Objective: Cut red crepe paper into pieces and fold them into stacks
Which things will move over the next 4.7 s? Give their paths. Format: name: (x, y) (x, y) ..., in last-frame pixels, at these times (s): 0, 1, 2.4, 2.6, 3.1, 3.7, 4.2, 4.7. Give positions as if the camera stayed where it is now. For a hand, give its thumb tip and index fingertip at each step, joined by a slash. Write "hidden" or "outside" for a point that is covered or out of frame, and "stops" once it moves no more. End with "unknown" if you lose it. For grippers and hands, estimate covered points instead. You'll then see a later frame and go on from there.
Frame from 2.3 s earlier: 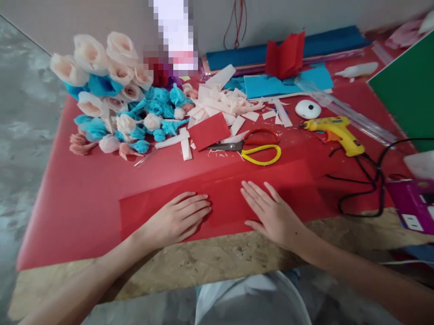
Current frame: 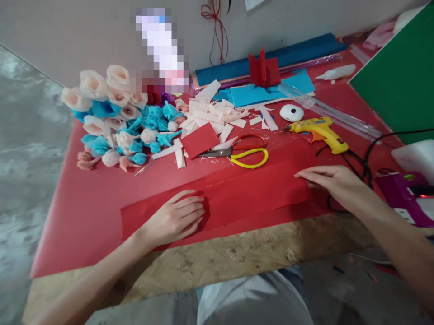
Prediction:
folded red crepe paper strip: (250, 195) (226, 209) (204, 220) (205, 222) (209, 221) (210, 221) (224, 193) (224, 183)
left hand: (198, 216)/(208, 213) (252, 192)/(258, 172) (236, 181)/(244, 174) (239, 193)/(239, 200) (239, 184)/(239, 191) (244, 190)/(240, 202) (231, 191)/(234, 181) (228, 224)/(229, 219)
right hand: (299, 174)/(295, 176) (276, 188)/(269, 193) (246, 197)/(241, 206) (248, 198)/(239, 206) (255, 198)/(250, 208) (254, 195)/(258, 195) (261, 160)/(262, 162) (228, 127)/(227, 128)

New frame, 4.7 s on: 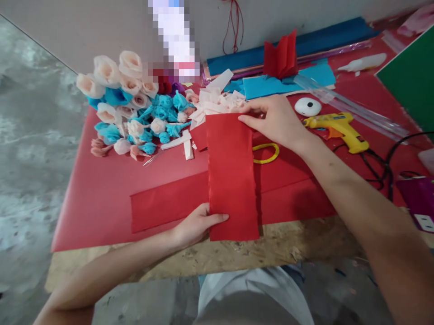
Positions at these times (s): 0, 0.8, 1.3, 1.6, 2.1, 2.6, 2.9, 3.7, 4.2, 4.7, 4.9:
left hand: (234, 217)/(235, 213) (221, 225)/(231, 225) (222, 228)/(231, 227) (219, 224)/(229, 223) (224, 220)/(232, 218) (228, 224)/(240, 212) (226, 214)/(241, 211) (223, 213)/(238, 209) (223, 222)/(239, 210) (228, 233)/(238, 211) (231, 231)/(241, 215)
right hand: (240, 119)/(238, 120) (232, 128)/(231, 133) (238, 141)/(229, 132) (249, 221)/(245, 212) (261, 247)/(247, 238) (254, 241)/(246, 233) (253, 242)/(244, 233) (252, 243)/(244, 231) (254, 231)/(247, 223) stops

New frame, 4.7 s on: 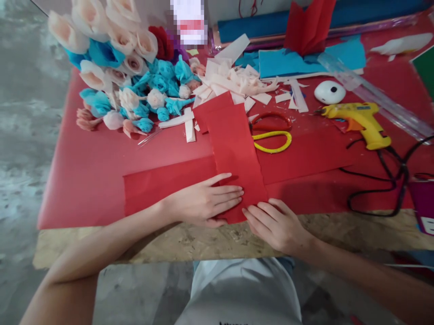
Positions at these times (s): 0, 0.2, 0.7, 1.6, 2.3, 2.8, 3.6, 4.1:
folded red crepe paper strip: (237, 162) (237, 166) (234, 206) (223, 198) (226, 200) (224, 202) (221, 200) (220, 200)
left hand: (229, 222)/(241, 201) (233, 221)/(243, 205) (209, 206)/(222, 202) (220, 222)/(239, 206) (201, 191)/(206, 164) (201, 192)/(205, 165) (185, 183)/(187, 156) (185, 183)/(192, 159)
right hand: (252, 222)/(244, 215) (256, 220)/(248, 216) (285, 268)/(260, 259) (266, 247)/(259, 241) (268, 246)/(260, 242) (209, 167)/(193, 159) (203, 172)/(186, 158) (207, 165)/(191, 153)

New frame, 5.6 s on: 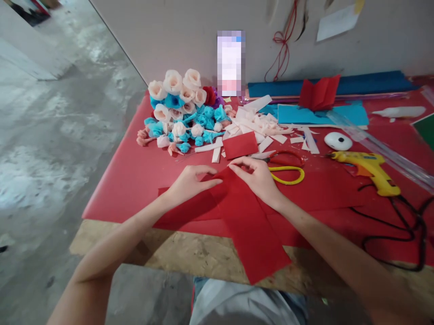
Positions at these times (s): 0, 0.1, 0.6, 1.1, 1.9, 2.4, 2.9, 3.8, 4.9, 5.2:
folded red crepe paper strip: (246, 219) (247, 219) (248, 207) (252, 190) (244, 217) stops
left hand: (221, 180)/(219, 178) (223, 177)/(221, 180) (217, 157)/(219, 161) (245, 191)/(246, 197) (234, 191)/(243, 201) (229, 192)/(242, 203) (228, 216)/(240, 218) (224, 232)/(238, 235) stops
right hand: (232, 167)/(229, 168) (234, 165)/(231, 167) (258, 154)/(254, 155) (267, 163)/(260, 148) (267, 199)/(254, 185) (265, 195)/(255, 189) (262, 194)/(254, 190) (262, 197)/(253, 189) stops

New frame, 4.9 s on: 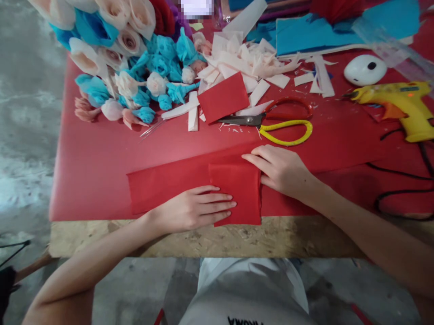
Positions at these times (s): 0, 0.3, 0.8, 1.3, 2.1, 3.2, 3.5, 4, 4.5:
left hand: (215, 216)/(232, 213) (214, 216)/(230, 214) (215, 215)/(231, 214) (214, 215)/(232, 215) (225, 216)/(232, 214) (231, 214)/(233, 169) (232, 215)/(231, 165) (230, 213)/(236, 172) (230, 214)/(224, 166)
right hand: (256, 168)/(244, 158) (256, 168)/(244, 158) (256, 168)/(245, 158) (256, 167)/(245, 157) (255, 226)/(242, 221) (246, 192)/(235, 176) (244, 196)/(232, 175) (250, 196)/(260, 161) (239, 201)/(240, 170)

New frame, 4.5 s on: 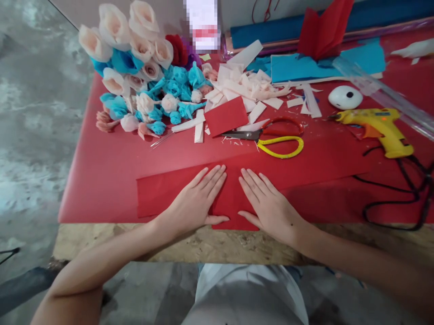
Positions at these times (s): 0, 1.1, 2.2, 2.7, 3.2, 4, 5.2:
folded red crepe paper strip: (235, 200) (233, 200) (238, 209) (246, 186) (238, 166) (248, 201) (241, 216)
left hand: (231, 220)/(226, 175) (226, 177)/(228, 171) (228, 200)/(227, 210) (243, 192)/(248, 187) (235, 177)/(240, 172) (223, 184)/(229, 202) (218, 200)/(222, 220)
right hand: (239, 208)/(240, 179) (238, 185)/(235, 180) (246, 190)/(254, 206) (271, 162)/(277, 180) (260, 168)/(253, 162) (281, 178)/(271, 192) (280, 192)/(271, 213)

